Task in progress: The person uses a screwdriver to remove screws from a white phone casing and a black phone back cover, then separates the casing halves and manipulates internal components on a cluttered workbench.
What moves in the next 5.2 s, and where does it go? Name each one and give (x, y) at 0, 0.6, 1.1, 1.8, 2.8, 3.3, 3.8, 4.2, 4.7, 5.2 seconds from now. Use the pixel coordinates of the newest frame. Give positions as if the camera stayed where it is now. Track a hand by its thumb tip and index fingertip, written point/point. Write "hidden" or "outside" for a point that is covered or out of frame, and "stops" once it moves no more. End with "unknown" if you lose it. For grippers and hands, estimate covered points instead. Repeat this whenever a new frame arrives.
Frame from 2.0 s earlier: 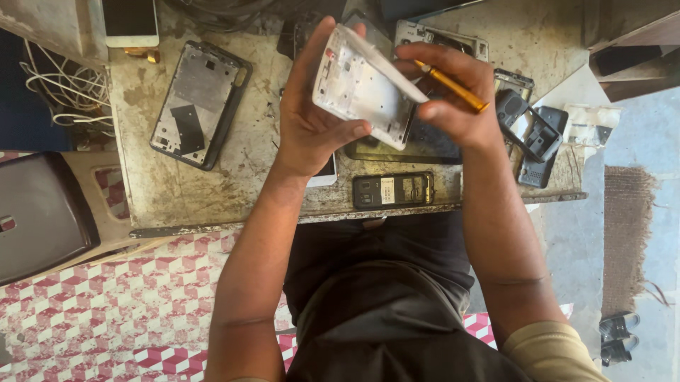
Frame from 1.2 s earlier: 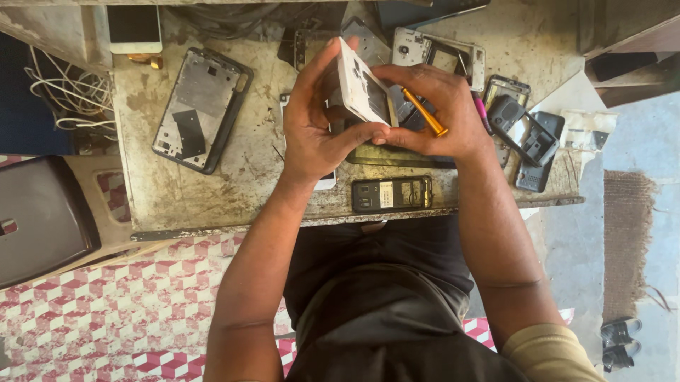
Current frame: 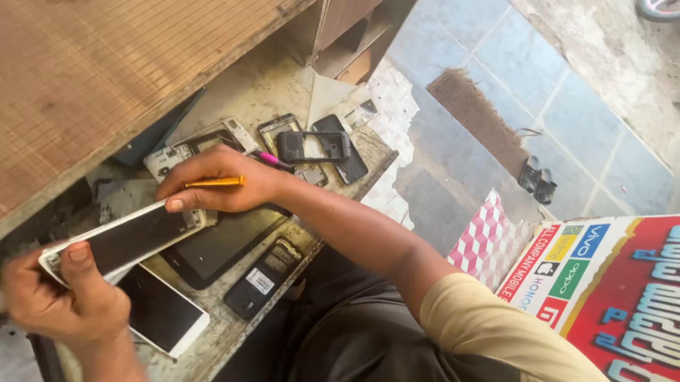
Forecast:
orange precision screwdriver: (212, 183) (215, 165) (205, 212) (245, 158) (223, 146) (223, 176) (214, 206) (213, 208) (225, 202) (244, 174)
white phone casing with metal inner plate: (127, 240) (135, 225) (115, 232) (164, 209) (161, 206) (175, 214) (157, 225) (156, 222) (129, 215) (146, 210)
left hand: (92, 260)/(88, 263) (49, 241)/(82, 244) (70, 228)/(82, 221) (129, 235)/(135, 221) (127, 232)/(134, 210) (187, 256)/(114, 206) (184, 264)/(102, 220) (191, 258)/(102, 214) (113, 242)/(68, 227) (113, 237)/(104, 224)
right hand: (175, 208)/(164, 198) (166, 185)/(165, 180) (171, 234)/(141, 214) (189, 174)/(193, 165) (172, 150)/(178, 143) (174, 205)/(164, 175) (198, 259)/(144, 206) (191, 254)/(138, 206) (172, 213)/(153, 191) (176, 200)/(184, 183)

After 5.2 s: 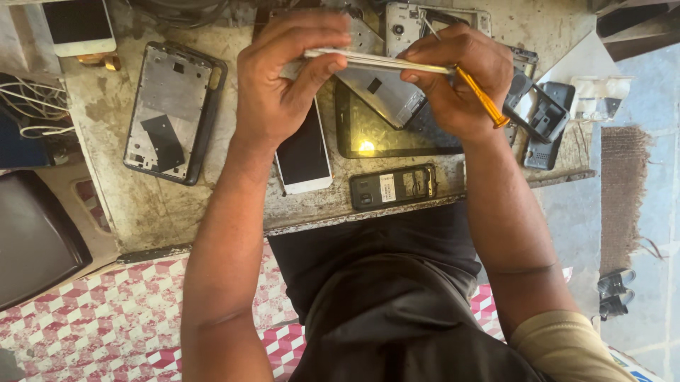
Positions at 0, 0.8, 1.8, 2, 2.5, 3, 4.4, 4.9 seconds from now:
orange precision screwdriver: (478, 93) (469, 89) (481, 98) (484, 88) (486, 89) (474, 74) (452, 102) (468, 104)
white phone casing with metal inner plate: (374, 62) (350, 65) (369, 60) (372, 57) (378, 66) (367, 52) (365, 92) (377, 78)
left hand: (340, 66)/(338, 49) (304, 27)/(317, 51) (362, 85)/(361, 70) (358, 79)/(350, 49) (350, 99)/(351, 83) (336, 72)/(334, 40) (367, 103)/(366, 86) (372, 99)/(367, 79)
right hand: (396, 72)/(418, 62) (410, 107)/(422, 37) (413, 80)/(420, 66) (418, 59)/(429, 45) (418, 74)/(432, 46) (419, 46)/(417, 36) (393, 105)/(393, 66) (412, 79)/(414, 56)

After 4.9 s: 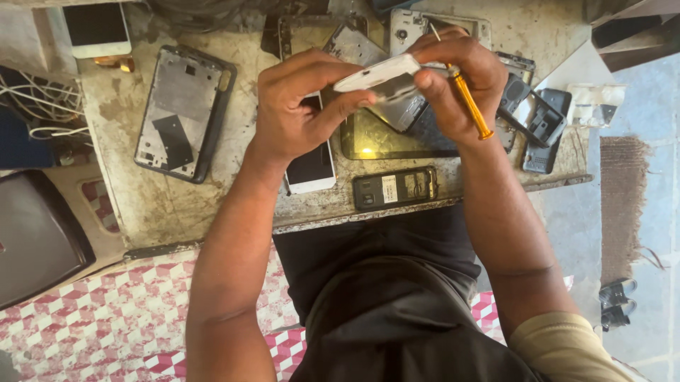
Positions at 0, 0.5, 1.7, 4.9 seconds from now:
orange precision screwdriver: (470, 103) (474, 113) (500, 77) (505, 161)
white phone casing with metal inner plate: (382, 79) (391, 103) (335, 50) hidden
left hand: (377, 98)/(373, 79) (384, 109)/(378, 95) (309, 61)/(301, 39) unknown
right hand: (416, 79)/(418, 58) (418, 94)/(422, 82) (468, 16)/(440, 30) (489, 142)/(499, 116)

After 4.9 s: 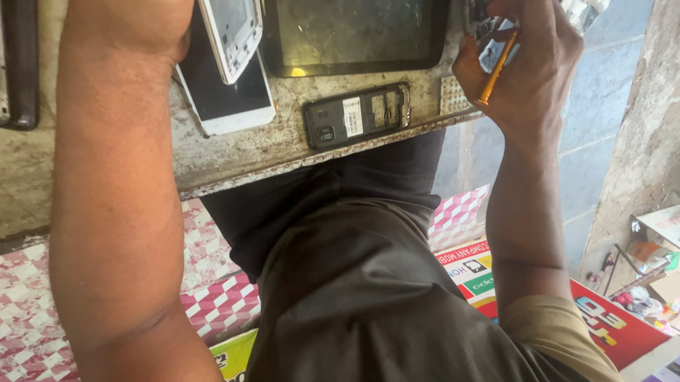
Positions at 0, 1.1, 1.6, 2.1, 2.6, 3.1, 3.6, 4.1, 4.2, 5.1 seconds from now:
orange precision screwdriver: (499, 66) hidden hidden hidden outside (384, 38) (395, 26) outside outside (452, 119)
white phone casing with metal inner plate: hidden (264, 33) (263, 31) (269, 2) outside outside outside outside outside outside
grey phone chassis with yellow strips: hidden hidden hidden hidden outside outside outside outside outside (340, 21)

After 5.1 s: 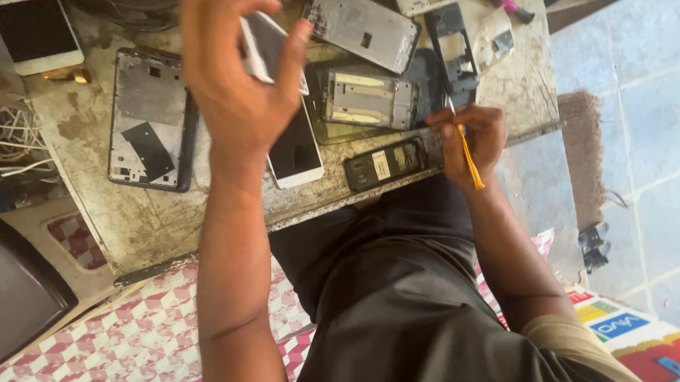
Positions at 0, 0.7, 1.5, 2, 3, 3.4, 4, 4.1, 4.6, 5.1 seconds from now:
orange precision screwdriver: (466, 152) (429, 148) (411, 111) (401, 127) (391, 128) (395, 129) (421, 132) (419, 137) (392, 137) (420, 129)
white phone casing with metal inner plate: (272, 53) (227, 90) stops
grey phone chassis with yellow strips: (370, 100) (370, 100) (368, 77) (367, 64) (362, 86) (363, 96) (367, 99) (368, 100) (364, 91) (362, 100)
left hand: (305, 31)/(273, 14) (357, 159)/(348, 101) (363, 118)/(352, 70) (356, 77)/(360, 60) (362, 131)/(354, 65) (363, 136)/(356, 79) (363, 139)/(357, 79) (363, 139)/(357, 80) (362, 118)/(351, 81) (356, 113)/(352, 81)
right hand: (447, 120)/(459, 113) (403, 128)/(412, 117) (396, 107)/(397, 97) (394, 125)/(384, 112) (383, 134)/(367, 110) (380, 135)/(385, 107) (404, 122)/(404, 109) (405, 125)/(402, 114) (367, 166)/(375, 135) (396, 122)/(394, 109)

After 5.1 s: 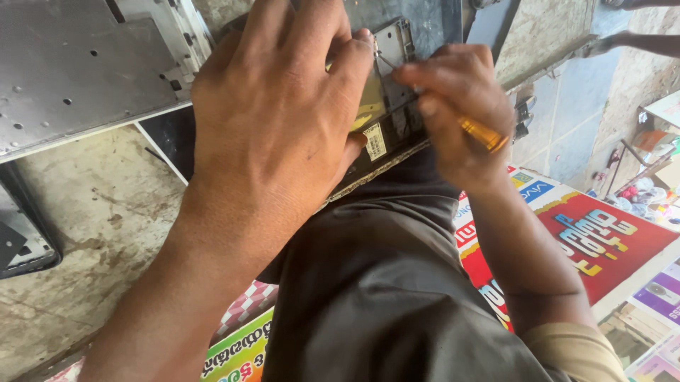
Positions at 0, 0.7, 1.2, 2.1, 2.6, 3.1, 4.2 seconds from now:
orange precision screwdriver: (452, 111) (470, 86) (465, 91) (424, 16) (460, 2) (429, 9) (392, 4)
left hand: (356, 92)/(356, 43) (362, 133)/(353, 56) (359, 129)/(349, 57) (363, 133)/(347, 55) (363, 146)/(352, 57) (366, 140)/(354, 57) (363, 143)/(360, 56)
right hand: (415, 99)/(407, 69) (436, 59)/(429, 55) (427, 58)/(424, 50) outside/(431, 6) (455, 14)/(459, 8) outside/(427, 13) outside

